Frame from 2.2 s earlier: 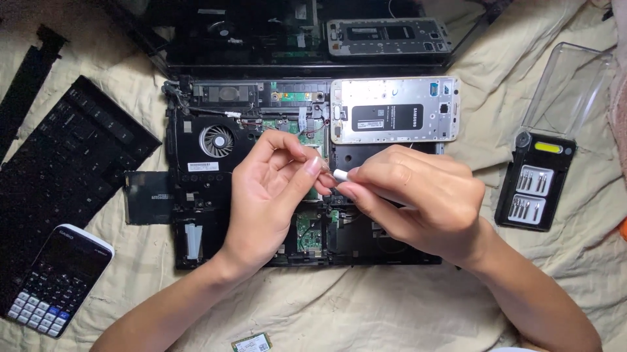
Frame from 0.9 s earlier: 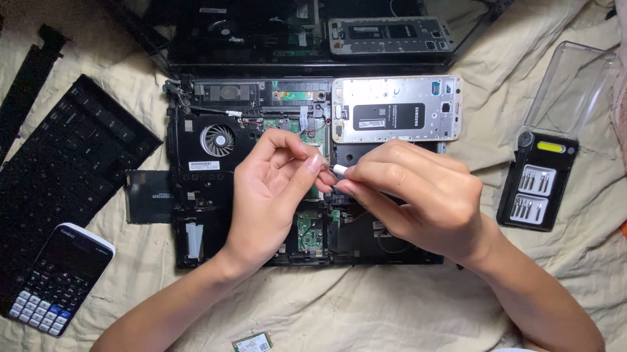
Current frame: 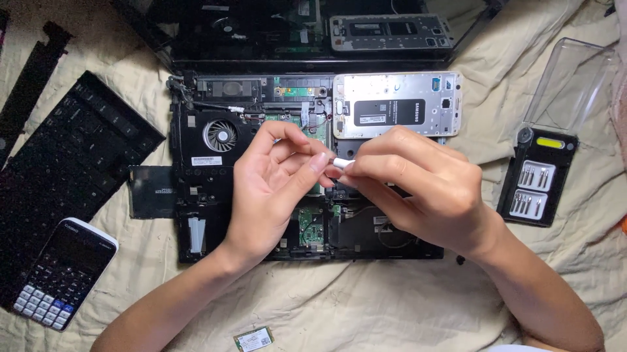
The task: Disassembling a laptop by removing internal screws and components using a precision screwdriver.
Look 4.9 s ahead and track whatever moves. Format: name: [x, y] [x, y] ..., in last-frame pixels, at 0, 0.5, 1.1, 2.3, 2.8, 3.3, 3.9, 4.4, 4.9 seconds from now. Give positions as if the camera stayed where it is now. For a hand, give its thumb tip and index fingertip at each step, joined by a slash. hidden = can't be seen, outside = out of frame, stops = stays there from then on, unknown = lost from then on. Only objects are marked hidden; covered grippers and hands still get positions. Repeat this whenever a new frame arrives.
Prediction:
white precision screwdriver: [377, 175] [419, 51] [395, 48] [377, 87] [366, 86] [369, 83] hidden hidden hidden
silver Samsung phone frame: [397, 105] [397, 105] [397, 107] [393, 124] [389, 125] [388, 125] [386, 125] [388, 125] [381, 127]
left hand: [323, 162]/[304, 145] [330, 153]/[340, 139] [348, 141]/[340, 65] [347, 170]/[342, 91] [345, 171]/[340, 94] [346, 167]/[341, 86] stops
right hand: [346, 173]/[354, 166] [390, 61]/[397, 52] [364, 55]/[384, 52] [357, 88]/[375, 86] [342, 89]/[377, 88] [348, 77]/[366, 69] [354, 81]/[357, 67] [350, 81]/[364, 64] [356, 85]/[361, 74]

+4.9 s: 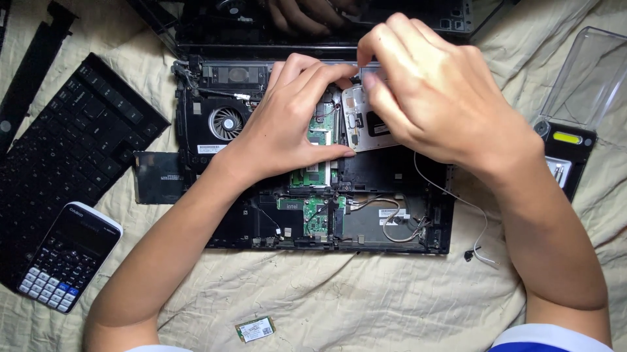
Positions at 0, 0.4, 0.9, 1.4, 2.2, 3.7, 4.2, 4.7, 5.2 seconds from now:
silver Samsung phone frame: [392, 115] [386, 115] [420, 107] [413, 106] [412, 106] [412, 109] [413, 108] [411, 116] [411, 116]
left hand: [355, 157]/[354, 69] [354, 157]/[351, 71] [374, 123]/[367, 71] [364, 163]/[364, 70] [362, 162]/[359, 63] [371, 164]/[366, 60] [372, 165]/[367, 64] [371, 114]/[365, 104] [368, 113]/[361, 110]
right hand: [368, 70]/[373, 59] [357, 70]/[370, 55] [352, 74]/[372, 67] [380, 81]/[385, 80] [380, 89]/[355, 78] [407, 84]/[407, 94] [398, 83]/[402, 97] [381, 83]/[396, 89] [373, 88]/[386, 92]

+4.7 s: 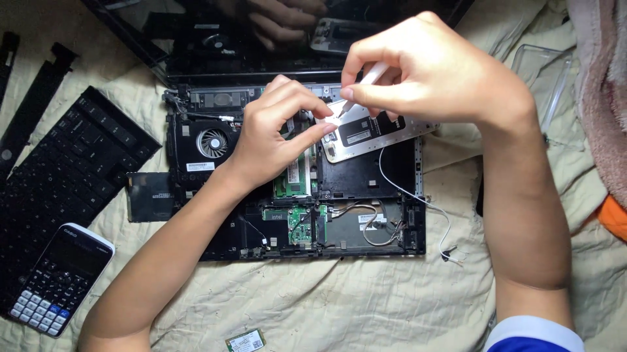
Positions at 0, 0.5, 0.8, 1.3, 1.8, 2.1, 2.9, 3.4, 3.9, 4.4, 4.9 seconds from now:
white precision screwdriver: [371, 78] [364, 81] [365, 80] [363, 64] [356, 63] [361, 60] [335, 62] [318, 68] [319, 62] [315, 67] [313, 66]
left hand: [337, 125]/[331, 116] [335, 124]/[329, 121] [330, 116]/[326, 117] [307, 90]/[307, 94] [300, 87]/[300, 89] [287, 82]/[289, 94] [278, 70]/[292, 84] [266, 62]/[284, 71] [267, 62]/[287, 73] [265, 59]/[284, 76] [262, 58]/[282, 74]
right hand: [341, 97]/[356, 101] [335, 101]/[347, 105] [340, 95]/[347, 101] [325, 79]/[336, 83] [319, 74]/[328, 77] [323, 74]/[333, 75] [309, 72]/[303, 47] [295, 70]/[290, 57] [295, 67]/[291, 51] [288, 71]/[286, 57] [287, 68]/[285, 55]

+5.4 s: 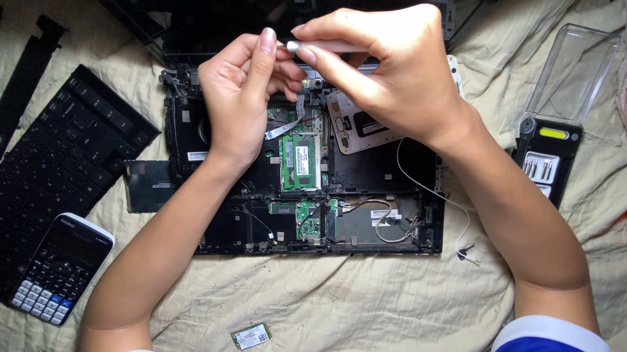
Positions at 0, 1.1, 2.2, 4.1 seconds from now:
white precision screwdriver: [331, 46] [356, 71] [418, 41] [334, 77]
left hand: [271, 36]/[293, 57] [254, 32]/[300, 44] [322, 84]/[327, 74] [328, 80]/[320, 86]
right hand: [301, 48]/[299, 34] [336, 88]/[347, 80] [389, 57]/[418, 75] [332, 66]/[388, 85]

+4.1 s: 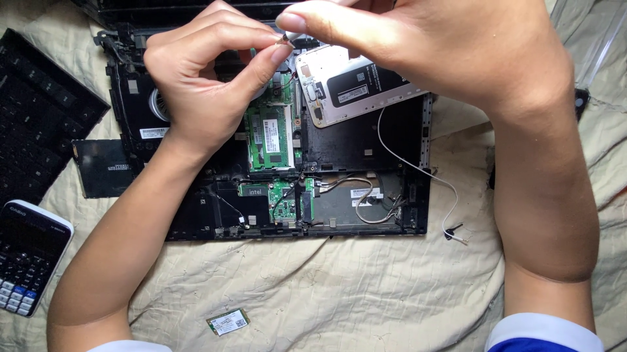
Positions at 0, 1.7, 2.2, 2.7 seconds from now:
left hand: [287, 36]/[278, 44] [256, 23]/[273, 29] [248, 21]/[265, 23] [230, 16]/[245, 17]

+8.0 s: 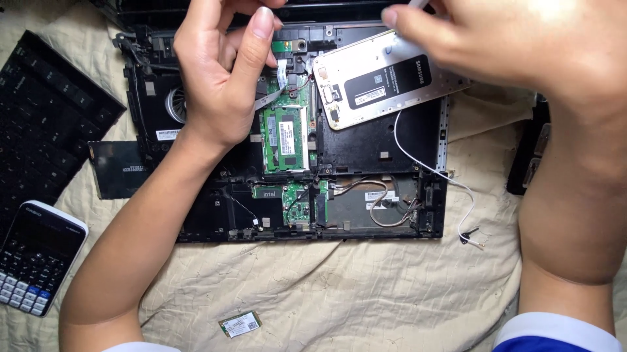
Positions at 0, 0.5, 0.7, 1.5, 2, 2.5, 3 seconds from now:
left hand: [264, 15]/outside [351, 128]/[361, 94] [356, 141]/[365, 105] [357, 135]/[365, 105] stops

